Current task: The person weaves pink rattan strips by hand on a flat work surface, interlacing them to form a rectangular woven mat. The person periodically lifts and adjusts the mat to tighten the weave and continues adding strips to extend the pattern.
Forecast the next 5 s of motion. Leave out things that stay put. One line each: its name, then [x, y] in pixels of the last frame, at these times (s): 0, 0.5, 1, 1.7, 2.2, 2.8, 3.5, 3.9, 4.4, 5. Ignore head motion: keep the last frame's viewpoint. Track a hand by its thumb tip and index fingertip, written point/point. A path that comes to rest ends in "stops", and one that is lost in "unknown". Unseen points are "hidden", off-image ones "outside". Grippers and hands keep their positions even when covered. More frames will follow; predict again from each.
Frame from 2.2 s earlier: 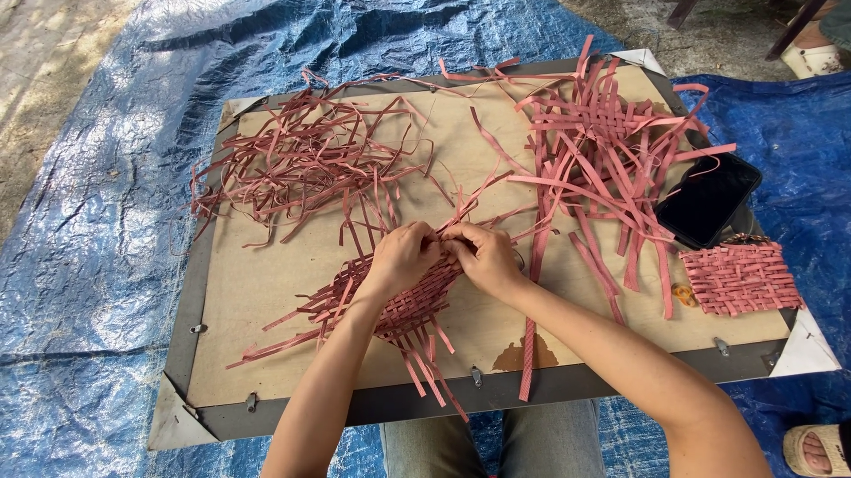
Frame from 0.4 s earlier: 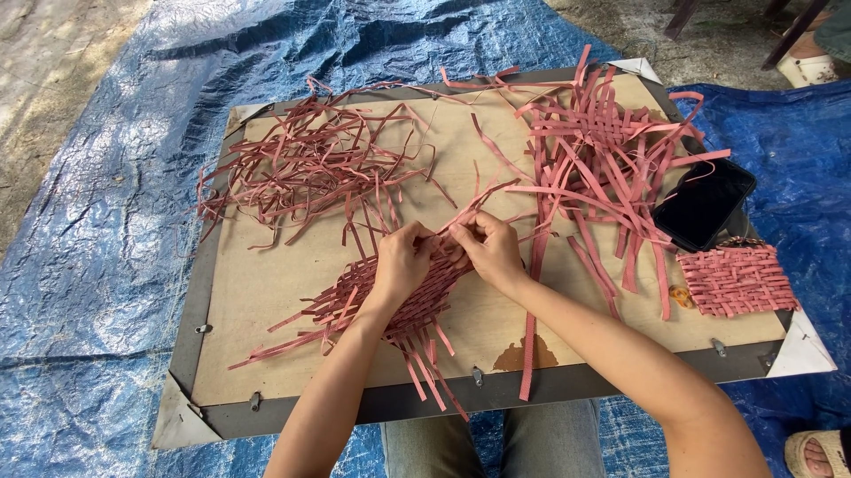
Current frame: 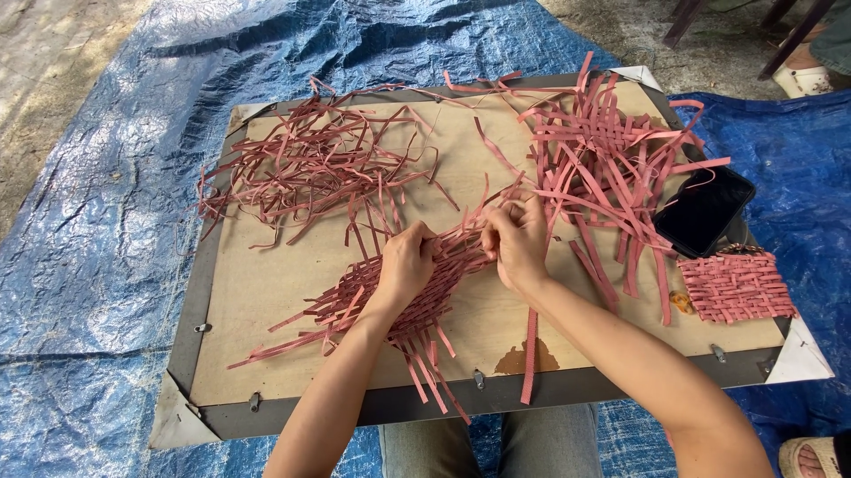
left hand: [433, 237]/[431, 244] [424, 236]/[430, 242] [417, 245]/[428, 244] [427, 247]/[425, 249] [433, 247]/[429, 244] [427, 243]/[436, 241] [426, 234]/[427, 232] [435, 241]/[436, 234] [428, 247]/[438, 248] [418, 258]/[433, 255]
right hand: [487, 208]/[504, 201] [445, 247]/[438, 243] [445, 245]/[437, 244] stops

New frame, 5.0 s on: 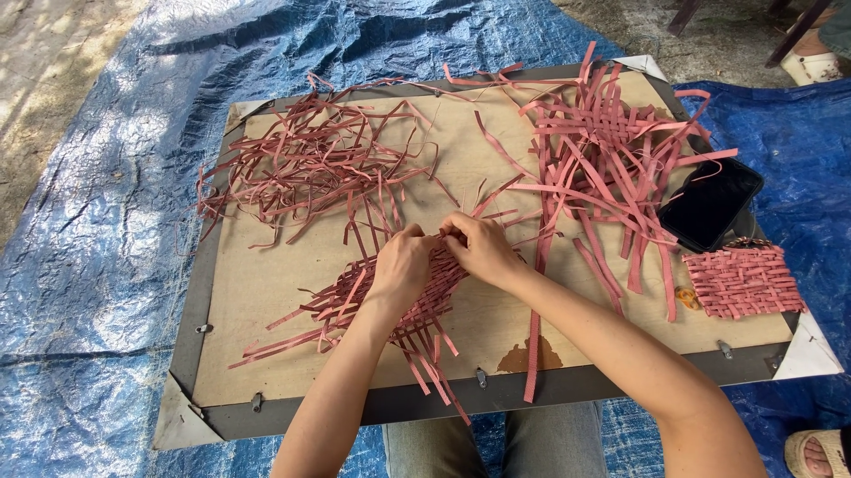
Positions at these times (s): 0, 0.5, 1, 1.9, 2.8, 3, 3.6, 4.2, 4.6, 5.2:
left hand: [421, 259]/[436, 255] [430, 242]/[438, 246] [437, 245]/[436, 243] [437, 253]/[437, 246] [433, 240]/[444, 236] [436, 243]/[440, 226] [436, 233]/[436, 236] [431, 232]/[431, 236] [424, 239]/[426, 244] [420, 245]/[431, 245]
right hand: [450, 239]/[441, 238] [458, 238]/[450, 233] [456, 237]/[449, 238] [456, 238]/[451, 236] [454, 237]/[445, 234] [456, 238]/[446, 234] [465, 223]/[487, 220] [436, 242]/[433, 238] [442, 237]/[435, 236] [443, 235]/[439, 239]

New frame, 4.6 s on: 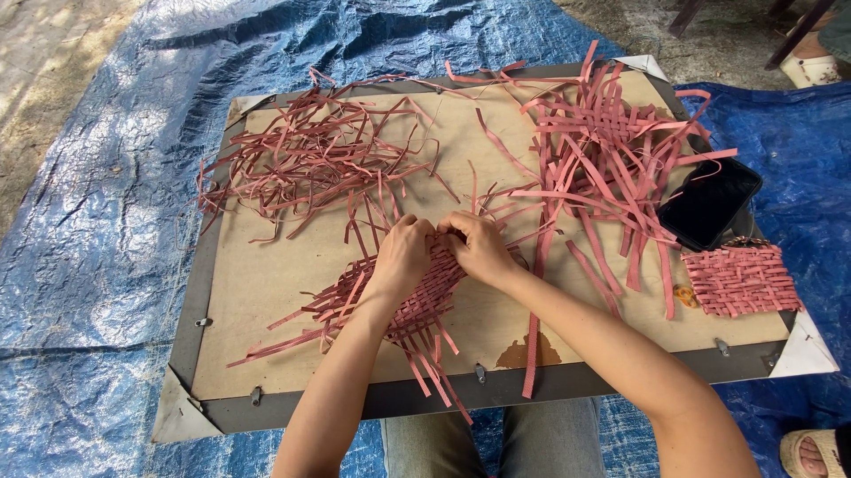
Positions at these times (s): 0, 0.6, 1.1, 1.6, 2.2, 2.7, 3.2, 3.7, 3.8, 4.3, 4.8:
left hand: [423, 239]/[426, 245] [420, 246]/[431, 245] [426, 233]/[433, 239] [415, 242]/[421, 234] [421, 237]/[418, 240] [424, 231]/[423, 227] [426, 230]/[422, 233] [414, 230]/[412, 234] stops
right hand: [442, 238]/[435, 237] [443, 236]/[439, 240] [451, 237]/[446, 234] [444, 234]/[433, 236] [438, 230]/[429, 229] [441, 225]/[430, 221] [443, 232]/[444, 215] [455, 233]/[460, 206] [453, 229]/[463, 222] [456, 263]/[452, 256] [460, 268]/[459, 265]

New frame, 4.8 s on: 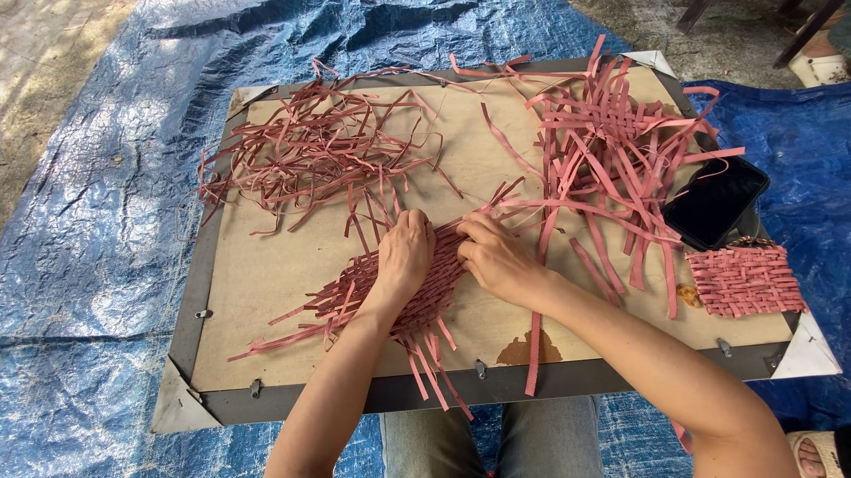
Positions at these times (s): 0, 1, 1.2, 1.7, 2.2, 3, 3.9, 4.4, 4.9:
partly woven pink rattan mat with loose ends: [402, 284] [396, 289] [400, 285] [399, 283] [399, 287] [408, 283] [422, 119] [380, 145] [389, 159]
left hand: [426, 226]/[422, 230] [432, 225]/[430, 228] [408, 221]/[416, 218] [409, 244]/[418, 242] [421, 238]/[417, 239] [424, 238]/[428, 237] [323, 232]/[305, 220] [432, 194]/[412, 179] [428, 207]/[417, 196]
right hand: [467, 265]/[466, 262] [452, 264]/[454, 264] [443, 267]/[446, 260] [441, 257]/[439, 251] [439, 250]/[433, 238] [439, 247]/[430, 222] [486, 159]/[506, 143] [438, 196]/[461, 186] [447, 220]/[458, 198]

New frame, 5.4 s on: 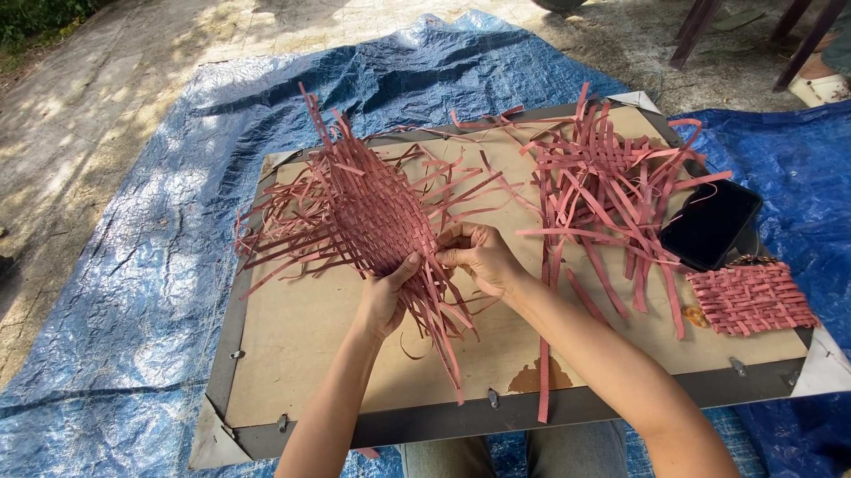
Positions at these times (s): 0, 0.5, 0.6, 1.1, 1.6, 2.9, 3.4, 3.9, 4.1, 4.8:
partly woven pink rattan mat with loose ends: [379, 216] [378, 216] [378, 214] [374, 215] [373, 221] [390, 226] [393, 226] [405, 231] [403, 231] [419, 237]
left hand: [420, 256]/[412, 244] [437, 255]/[412, 235] [437, 254]/[413, 234] [431, 256]/[417, 241] [433, 257]/[413, 240] [447, 275]/[427, 261] [450, 277]/[431, 262] [452, 285]/[439, 270] [446, 282]/[435, 270] [456, 295]/[447, 286]
right hand: [429, 257]/[436, 242] [429, 264]/[438, 241] [432, 261]/[441, 239] [433, 250]/[449, 239] [425, 258]/[437, 240] [440, 246]/[447, 227] [443, 247]/[450, 219] [452, 251]/[445, 218] [473, 277]/[449, 240] [472, 232]/[469, 179]

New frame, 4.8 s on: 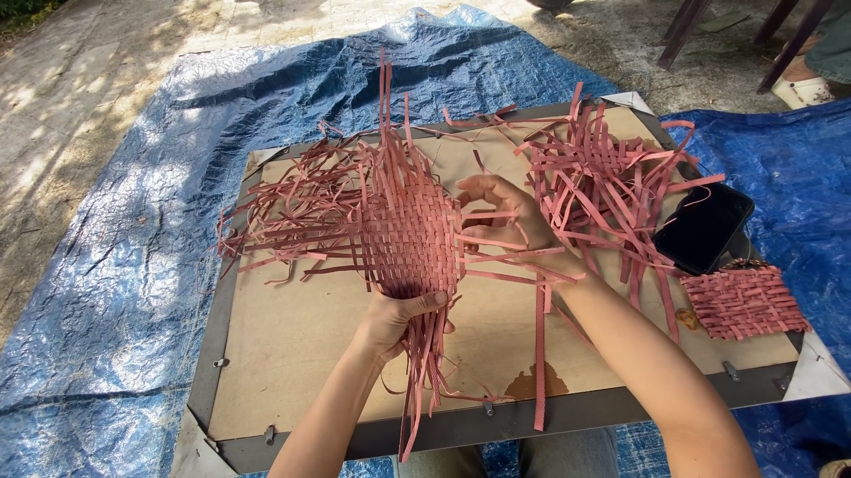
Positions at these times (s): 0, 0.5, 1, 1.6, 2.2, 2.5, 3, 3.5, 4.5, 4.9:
partly woven pink rattan mat with loose ends: [412, 239] [417, 242] [425, 245] [422, 245] [421, 261] [417, 265] [416, 265] [416, 269] stops
left hand: [450, 298]/[441, 288] [450, 301]/[444, 290] [454, 309]/[449, 295] [445, 307]/[441, 297] [424, 315]/[423, 287] [404, 280]/[386, 295] [485, 360]/[507, 325] [464, 282]/[453, 276] [464, 280]/[463, 277] [463, 283]/[463, 277]
right hand: [467, 234]/[463, 180] [469, 238]/[458, 205] [486, 241]/[468, 210] [467, 232]/[464, 212] [456, 259]/[462, 252] [460, 259]/[463, 253] [456, 267]/[463, 260] [461, 271]/[463, 264] [469, 255]/[478, 237] [463, 260]/[465, 249]

